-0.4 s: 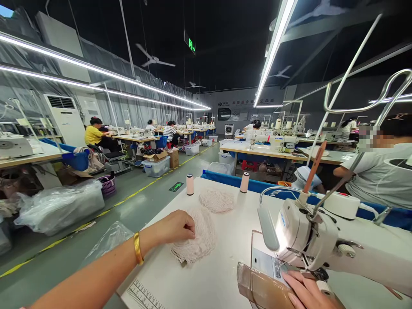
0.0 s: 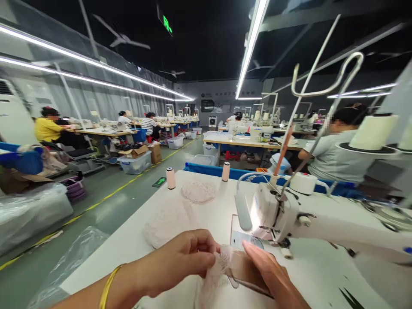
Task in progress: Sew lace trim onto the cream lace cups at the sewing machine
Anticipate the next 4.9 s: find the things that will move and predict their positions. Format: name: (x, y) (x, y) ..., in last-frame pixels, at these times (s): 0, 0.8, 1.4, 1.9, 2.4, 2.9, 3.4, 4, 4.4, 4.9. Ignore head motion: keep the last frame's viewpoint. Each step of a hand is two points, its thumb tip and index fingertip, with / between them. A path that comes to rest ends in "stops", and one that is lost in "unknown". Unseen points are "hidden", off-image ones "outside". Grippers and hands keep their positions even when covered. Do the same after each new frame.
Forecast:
cream lace cup: (216, 276) (248, 286) (250, 288) (250, 290) (247, 289) (250, 293) (253, 288) (252, 286) (252, 284) (251, 278)
left hand: (217, 268)/(211, 260) (253, 265)/(243, 259) (258, 264)/(250, 267) (256, 265)/(249, 264) (256, 265)/(256, 261) (250, 256)/(245, 258) (252, 250)/(250, 266) (248, 256)/(250, 264) (247, 254)/(249, 263) (244, 304)/(250, 283)
right hand: (248, 303)/(243, 251) (256, 262)/(256, 264) (257, 258)/(262, 270) (260, 262)/(263, 273) (260, 262)/(263, 273) (261, 254)/(264, 267) (263, 258)/(258, 259) (268, 257)/(256, 257) (269, 256)/(258, 255) (257, 307)/(257, 274)

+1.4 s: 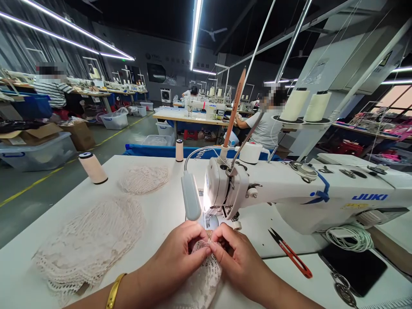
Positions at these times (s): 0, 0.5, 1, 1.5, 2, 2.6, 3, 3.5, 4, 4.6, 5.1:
cream lace cup: (203, 276) (203, 279) (200, 280) (204, 277) (207, 272) (206, 267) (207, 265) (205, 261) (208, 233) stops
left hand: (211, 247)/(204, 252) (209, 250)/(202, 250) (209, 250)/(210, 243) (204, 239)/(199, 243) (206, 233)/(204, 251) (203, 238)/(204, 246) (202, 237)/(204, 245) (198, 292)/(203, 270) (204, 244)/(201, 243) (201, 234)/(197, 243) (207, 248)/(197, 250)
right hand: (210, 241)/(215, 250) (213, 244)/(216, 253) (213, 244)/(216, 254) (215, 233)/(217, 244) (216, 236)/(212, 237) (220, 233)/(210, 236) (222, 231)/(212, 233) (211, 284)/(211, 254) (221, 228)/(216, 235) (220, 227)/(215, 237) (223, 228)/(218, 239)

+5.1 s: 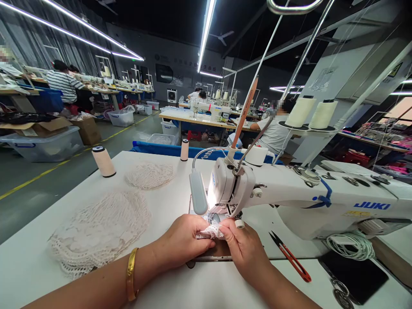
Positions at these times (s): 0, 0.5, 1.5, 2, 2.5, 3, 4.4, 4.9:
cream lace cup: (210, 232) (212, 242) (213, 231) (213, 230) (213, 230) (213, 227) (206, 223) (212, 252)
left hand: (209, 244)/(199, 245) (208, 248)/(210, 259) (209, 233)/(210, 243) (208, 244)/(209, 256) (203, 239)/(201, 252) (198, 243)/(205, 249) (201, 225)/(204, 221) (199, 233)/(194, 242)
right hand: (226, 225)/(220, 236) (224, 247)/(225, 261) (211, 245)/(212, 240) (226, 243)/(214, 252) (229, 245)/(211, 246) (230, 244)/(215, 246) (230, 236)/(210, 226) (232, 238)/(223, 246)

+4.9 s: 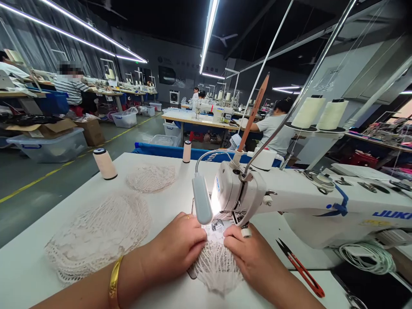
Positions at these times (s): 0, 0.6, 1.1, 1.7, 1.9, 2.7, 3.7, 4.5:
cream lace cup: (216, 260) (215, 258) (215, 247) (216, 235) (216, 232) (214, 228) (187, 270) (188, 281)
left hand: (202, 240)/(197, 249) (207, 248)/(209, 257) (204, 239)/(209, 247) (204, 255)/(210, 266) (203, 252)/(208, 259) (204, 230)/(210, 230) (190, 238)/(191, 238) (209, 248)/(206, 254)
right hand: (237, 246)/(228, 254) (229, 253)/(214, 258) (232, 246)/(216, 247) (231, 255)/(217, 262) (232, 251)/(217, 254) (236, 241)/(219, 236) (207, 270)/(200, 281) (219, 246)/(216, 247)

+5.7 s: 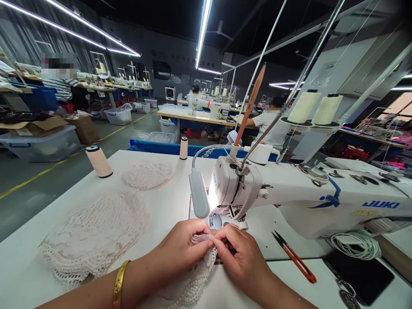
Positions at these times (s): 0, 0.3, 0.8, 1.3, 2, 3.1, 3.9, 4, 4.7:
cream lace cup: (193, 275) (192, 272) (202, 263) (203, 254) (203, 250) (196, 249) (189, 231) (190, 231) (197, 227)
orange thread snips: (295, 257) (295, 257) (295, 257) (295, 257) (295, 257) (295, 257) (295, 257) (295, 257) (236, 261)
left hand: (211, 242)/(208, 248) (207, 235)/(201, 243) (208, 231)/(207, 248) (205, 232)/(204, 245) (205, 227)/(210, 238) (205, 213)/(203, 224) (218, 284)/(228, 308) (219, 276)/(221, 300) (210, 241)/(203, 256)
right hand: (218, 237)/(218, 248) (218, 231)/(221, 245) (219, 231)/(216, 239) (225, 235)/(213, 238) (226, 233)/(213, 233) (223, 233)/(212, 234) unknown

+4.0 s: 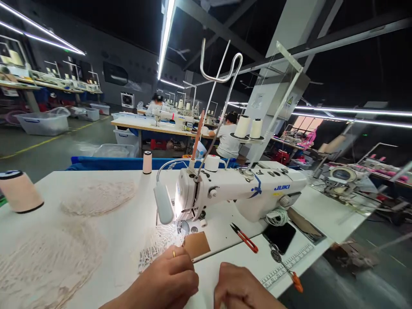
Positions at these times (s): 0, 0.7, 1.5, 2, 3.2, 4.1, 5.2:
cream lace cup: (159, 245) (166, 240) (161, 272) stops
orange thread snips: (245, 239) (203, 259) (219, 247) (229, 241) stops
left hand: (187, 276)/(190, 295) (180, 249)/(173, 266) (171, 234)/(162, 235) (173, 234)/(164, 238) (173, 233)/(171, 239) stops
right hand: (224, 276)/(216, 292) (201, 263)/(202, 268) (197, 225)/(197, 227) (181, 228)/(182, 230) stops

